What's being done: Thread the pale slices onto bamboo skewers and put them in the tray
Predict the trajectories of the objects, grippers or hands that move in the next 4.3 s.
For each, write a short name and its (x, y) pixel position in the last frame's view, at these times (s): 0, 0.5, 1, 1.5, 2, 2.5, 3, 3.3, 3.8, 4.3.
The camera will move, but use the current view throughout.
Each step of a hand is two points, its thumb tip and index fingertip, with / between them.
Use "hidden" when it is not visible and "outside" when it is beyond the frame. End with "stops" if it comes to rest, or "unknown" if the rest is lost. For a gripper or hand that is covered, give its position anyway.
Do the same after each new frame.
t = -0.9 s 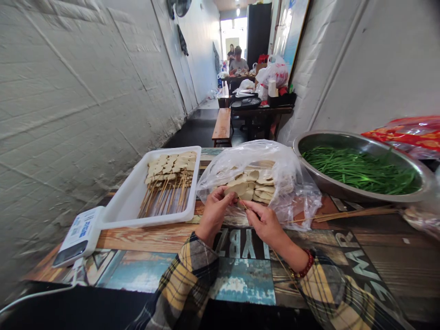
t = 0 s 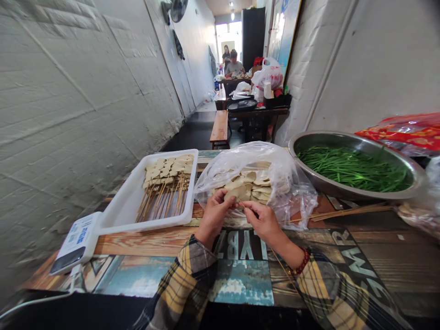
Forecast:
left hand: (237, 196)/(235, 197) (234, 196)/(232, 201) (232, 197)/(230, 202) (236, 197)/(234, 206) stops
right hand: (246, 208)/(237, 206) (244, 211)/(238, 210) (244, 212)/(238, 213) (243, 211)/(239, 212) (244, 210)/(238, 209) (244, 210)/(240, 213) (244, 210)/(240, 213) (243, 210)/(237, 211) (243, 210)/(241, 216) (242, 210)/(239, 215)

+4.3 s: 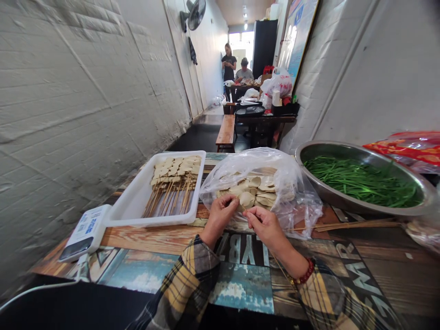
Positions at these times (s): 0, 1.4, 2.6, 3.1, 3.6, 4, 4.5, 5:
bamboo skewer: (265, 240) (263, 240) (264, 238) (264, 240) (284, 231) (283, 234) stops
pale oval slice: (245, 199) (247, 198) (247, 199) (247, 200) (267, 189) (265, 191) (263, 192) (261, 193)
left hand: (240, 201)/(238, 208) (245, 202)/(244, 208) (245, 200)/(242, 211) (245, 200)/(243, 210) (240, 197)/(241, 198) (244, 208)/(241, 207) (243, 203)/(241, 204) (240, 203)/(240, 204)
right hand: (247, 213)/(243, 218) (247, 209)/(244, 216) (247, 211)/(246, 219) (248, 212)/(246, 220) (270, 196)/(266, 201) (267, 197)/(264, 204) stops

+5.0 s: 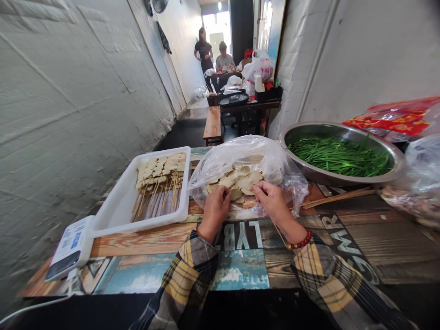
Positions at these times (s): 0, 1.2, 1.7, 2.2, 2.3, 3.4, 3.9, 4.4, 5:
bamboo skewer: (269, 216) (267, 216) (255, 222) stops
pale oval slice: (248, 182) (246, 182) (234, 202) (234, 204) (233, 204) (240, 202) (238, 202) stops
left hand: (229, 195)/(229, 196) (226, 190)/(222, 190) (220, 188)/(219, 185) (219, 188)/(219, 186) (219, 188)/(219, 186) (228, 190)/(226, 187) (226, 189)/(224, 187) (222, 187)/(222, 190) (220, 188)/(219, 189)
right hand: (253, 187)/(252, 194) (250, 189)/(249, 195) (239, 208)/(238, 214) stops

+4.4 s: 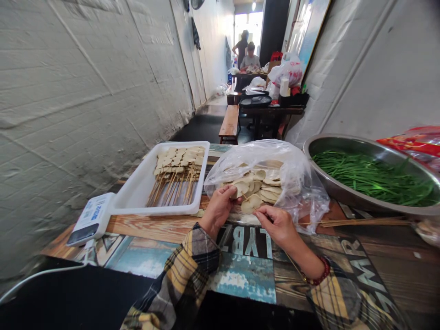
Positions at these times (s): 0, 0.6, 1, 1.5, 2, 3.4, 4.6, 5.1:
pale oval slice: (240, 188) (238, 188) (237, 188) (243, 187) (245, 188) (243, 194) (246, 189) (254, 195)
left hand: (240, 187)/(238, 189) (237, 187)/(235, 188) (237, 188)/(236, 188) (241, 188)/(239, 193) (241, 190)/(241, 193) (250, 195)/(244, 194) (246, 190)/(246, 190) (254, 194)/(254, 195)

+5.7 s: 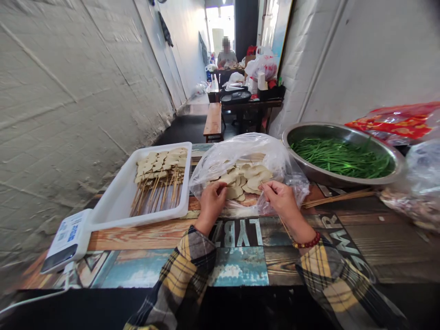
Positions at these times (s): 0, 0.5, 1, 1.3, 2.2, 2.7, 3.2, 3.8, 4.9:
bamboo skewer: (274, 206) (271, 207) (262, 215) (258, 219) (265, 258) outside outside (247, 327) outside
pale oval slice: (257, 182) (254, 184) (243, 198) (239, 205) (242, 242) (230, 293) (225, 294) (227, 291) (226, 288)
pale oval slice: (253, 173) (250, 176) (237, 190) (235, 197) (239, 228) (229, 276) (226, 276) (228, 274) (224, 271)
small pale slice: hidden (222, 183) (216, 185) (219, 182) (215, 206) (208, 240) (208, 242) (208, 242) (205, 244)
left hand: (226, 188)/(228, 186) (227, 195)/(229, 196) (219, 181)/(218, 181) (220, 183)/(215, 179) (218, 212)/(214, 206) (208, 245)/(207, 237) (208, 249)/(207, 240) (208, 250)/(207, 241) (206, 251)/(205, 237)
right hand: (261, 185)/(259, 191) (258, 187)/(256, 194) (249, 202)/(248, 209) (246, 208)/(247, 216) (250, 246)/(250, 255) (238, 308)/(235, 315) (235, 308)/(233, 316) (236, 303)/(234, 314) (232, 305)/(232, 312)

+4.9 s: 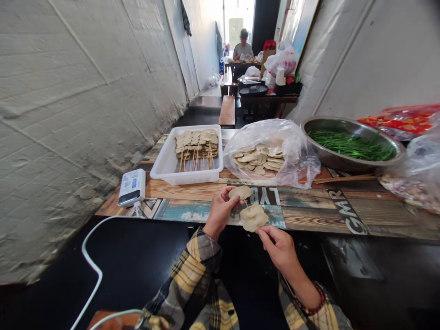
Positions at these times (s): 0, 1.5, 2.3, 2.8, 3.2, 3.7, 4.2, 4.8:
bamboo skewer: (268, 247) (269, 245) (268, 243) (266, 242) (266, 243) (267, 240) (266, 238) (268, 237)
pale oval slice: (254, 224) (255, 224) (254, 222) (252, 222) (253, 223) (253, 221) (252, 217) (254, 210)
pale oval slice: (252, 214) (253, 213) (252, 212) (250, 212) (251, 212) (251, 211) (249, 206) (251, 199)
left hand: (242, 195)/(239, 190) (241, 195)/(238, 195) (240, 196)/(237, 196) (240, 195)/(237, 195) (241, 196)/(238, 195) (243, 196)/(239, 196) (236, 190)/(241, 188) (248, 187)/(244, 184)
right hand: (260, 231)/(258, 239) (262, 233)/(258, 237) (261, 233)/(256, 232) (259, 230)/(254, 233) (260, 231)/(255, 236) (259, 227)/(255, 233) (259, 223)/(254, 230) (262, 226)/(255, 229)

